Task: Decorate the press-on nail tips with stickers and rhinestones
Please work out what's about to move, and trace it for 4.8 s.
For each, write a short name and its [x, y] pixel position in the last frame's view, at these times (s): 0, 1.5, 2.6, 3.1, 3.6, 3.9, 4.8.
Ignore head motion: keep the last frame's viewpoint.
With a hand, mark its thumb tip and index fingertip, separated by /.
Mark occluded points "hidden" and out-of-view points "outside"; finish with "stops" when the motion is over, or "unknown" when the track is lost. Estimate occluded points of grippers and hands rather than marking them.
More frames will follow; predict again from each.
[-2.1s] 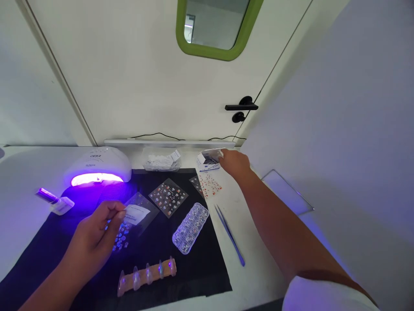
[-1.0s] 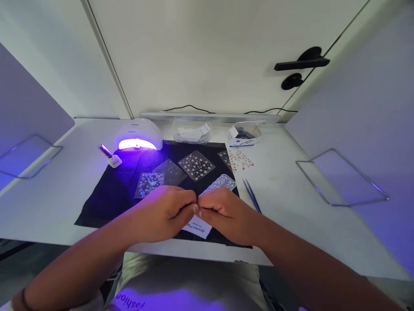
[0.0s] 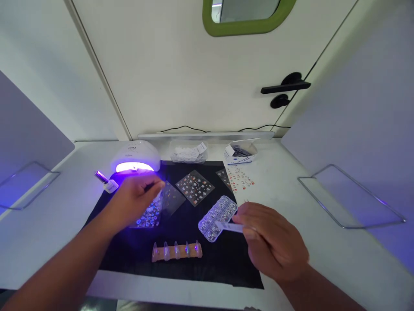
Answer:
white alcohol pad packet: [232, 227] [202, 229] [198, 231] [197, 230] [198, 186] stops
small white alcohol wipe: hidden hidden hidden [184, 221] [171, 215] [192, 244] [196, 249]
left hand: [166, 178]/[157, 191] [190, 222]/[191, 229] [192, 227]/[194, 234] [178, 218]/[178, 221] [170, 215]/[171, 205] [190, 241]/[196, 246] [194, 250]/[194, 259]
right hand: [238, 221]/[225, 220] [209, 223]/[198, 227] [199, 232]/[192, 217] [202, 225]/[212, 232] [214, 191]/[212, 179] [210, 299]/[204, 274] [181, 288]/[185, 252]

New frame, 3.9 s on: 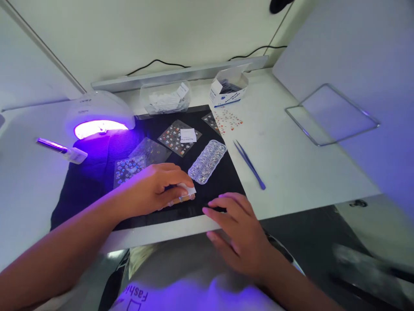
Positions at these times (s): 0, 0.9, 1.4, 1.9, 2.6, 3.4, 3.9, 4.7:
small white alcohol wipe: [189, 189] [193, 193] [192, 193] [190, 189] [183, 196] [183, 197] [172, 186] [170, 201]
left hand: [186, 187]/[193, 190] [192, 193]/[193, 200] [190, 190]/[191, 198] [186, 185]/[189, 191] [182, 197]/[183, 200] [182, 195]/[183, 199] [168, 186]/[172, 192] [171, 198]/[173, 203]
right hand: [212, 226]/[204, 210] [184, 225]/[184, 197] [185, 224]/[184, 196] [184, 223]/[184, 193] [177, 234]/[178, 202] [173, 229]/[177, 198] [175, 233]/[177, 199] [163, 234]/[167, 201]

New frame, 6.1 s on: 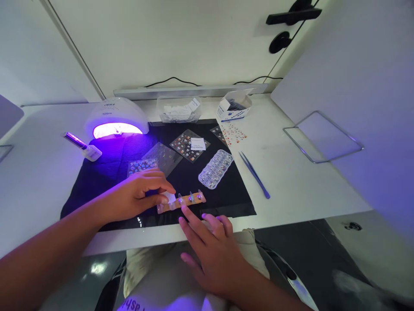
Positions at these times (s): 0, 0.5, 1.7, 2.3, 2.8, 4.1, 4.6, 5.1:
small white alcohol wipe: [169, 198] [169, 200] [168, 198] [159, 205] [160, 207] [155, 176] [176, 143] hidden
left hand: [168, 194]/[173, 196] [168, 199]/[172, 202] [168, 195]/[169, 202] [159, 203]/[161, 210] [159, 207]/[161, 213] [156, 176]/[154, 181] [173, 146]/[171, 137] [187, 90]/[183, 89]
right hand: [180, 249]/[178, 218] [167, 244]/[168, 211] [163, 242]/[168, 207] [165, 255]/[164, 221] [152, 246]/[157, 210] [169, 270]/[165, 238] [295, 199]/[288, 197] [299, 202]/[296, 199]

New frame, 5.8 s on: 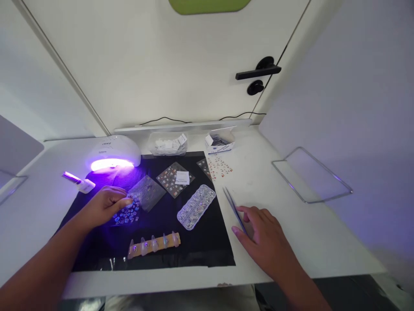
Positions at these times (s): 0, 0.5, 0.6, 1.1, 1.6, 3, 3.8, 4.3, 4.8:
blue tweezers: [237, 213] [238, 209] [239, 210] [240, 212] [247, 209] [201, 191] [238, 167] [228, 194] [179, 212]
clear sheet of white and red stickers: [175, 180] [175, 180] [175, 180] [175, 180] [175, 180] [175, 180] [183, 177] [167, 182] [149, 204]
left hand: [136, 198]/[111, 210] [158, 194]/[144, 198] [171, 187]/[168, 183] [188, 179]/[190, 171] [162, 129]/[157, 113] [157, 196]/[165, 193] [180, 181]/[177, 168] [173, 192]/[171, 167] [147, 214]/[143, 170]
right hand: [237, 224]/[235, 211] [241, 218]/[232, 211] [240, 218]/[232, 211] [247, 220]/[240, 215] [257, 219]/[252, 218] [174, 193]/[174, 195] [224, 161]/[217, 161] [215, 196]/[205, 194] [163, 217]/[148, 212]

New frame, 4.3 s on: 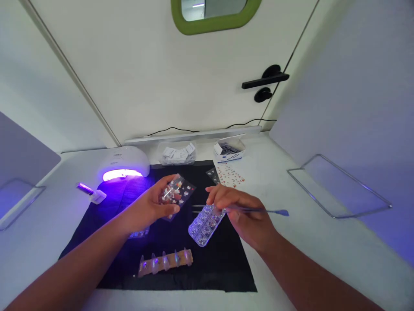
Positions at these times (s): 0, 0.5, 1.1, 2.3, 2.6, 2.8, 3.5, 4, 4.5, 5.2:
blue tweezers: [243, 210] [189, 231] [183, 231] [175, 241] [171, 241] [170, 239] [172, 239] [170, 238] [176, 239] [177, 233]
clear sheet of white and red stickers: [176, 194] [157, 218] [150, 243] [144, 238] [141, 235] [138, 235] [139, 237] [140, 237] [141, 236] [138, 233]
left hand: [182, 205]/[180, 178] [157, 229]/[152, 182] [157, 231]/[160, 213] [147, 237]/[151, 235] [144, 231]/[148, 233] [144, 230]/[146, 233] [145, 231]/[148, 233] [145, 233]/[148, 234] [146, 232]/[148, 234] [145, 220]/[149, 213]
right hand: [229, 212]/[217, 210] [175, 235]/[160, 230] [180, 241]/[163, 234] [172, 250]/[157, 246] [168, 248]/[153, 246] [167, 248]/[153, 246] [167, 243]/[154, 244] [166, 246]/[152, 244] [169, 238]/[155, 244] [174, 232]/[161, 234]

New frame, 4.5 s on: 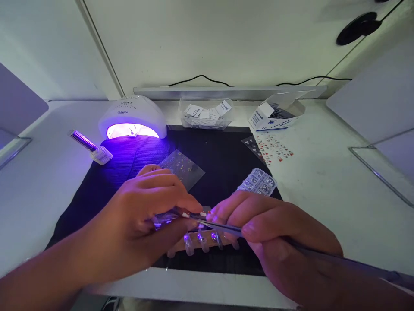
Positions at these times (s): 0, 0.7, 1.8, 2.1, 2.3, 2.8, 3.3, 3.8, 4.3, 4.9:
blue tweezers: [291, 244] [310, 237] [296, 249] [293, 250] [290, 253] stops
clear sheet of white and red stickers: [182, 218] [174, 212] [162, 195] stops
left hand: [195, 215]/[202, 218] [185, 196]/[192, 186] [215, 249]/[213, 237] [216, 248]/[210, 240] stops
right hand: [250, 231]/[242, 247] [279, 228]/[259, 232] [262, 242]/[250, 249] [260, 248]/[248, 253] [261, 250]/[252, 257] [259, 246]/[250, 254] stops

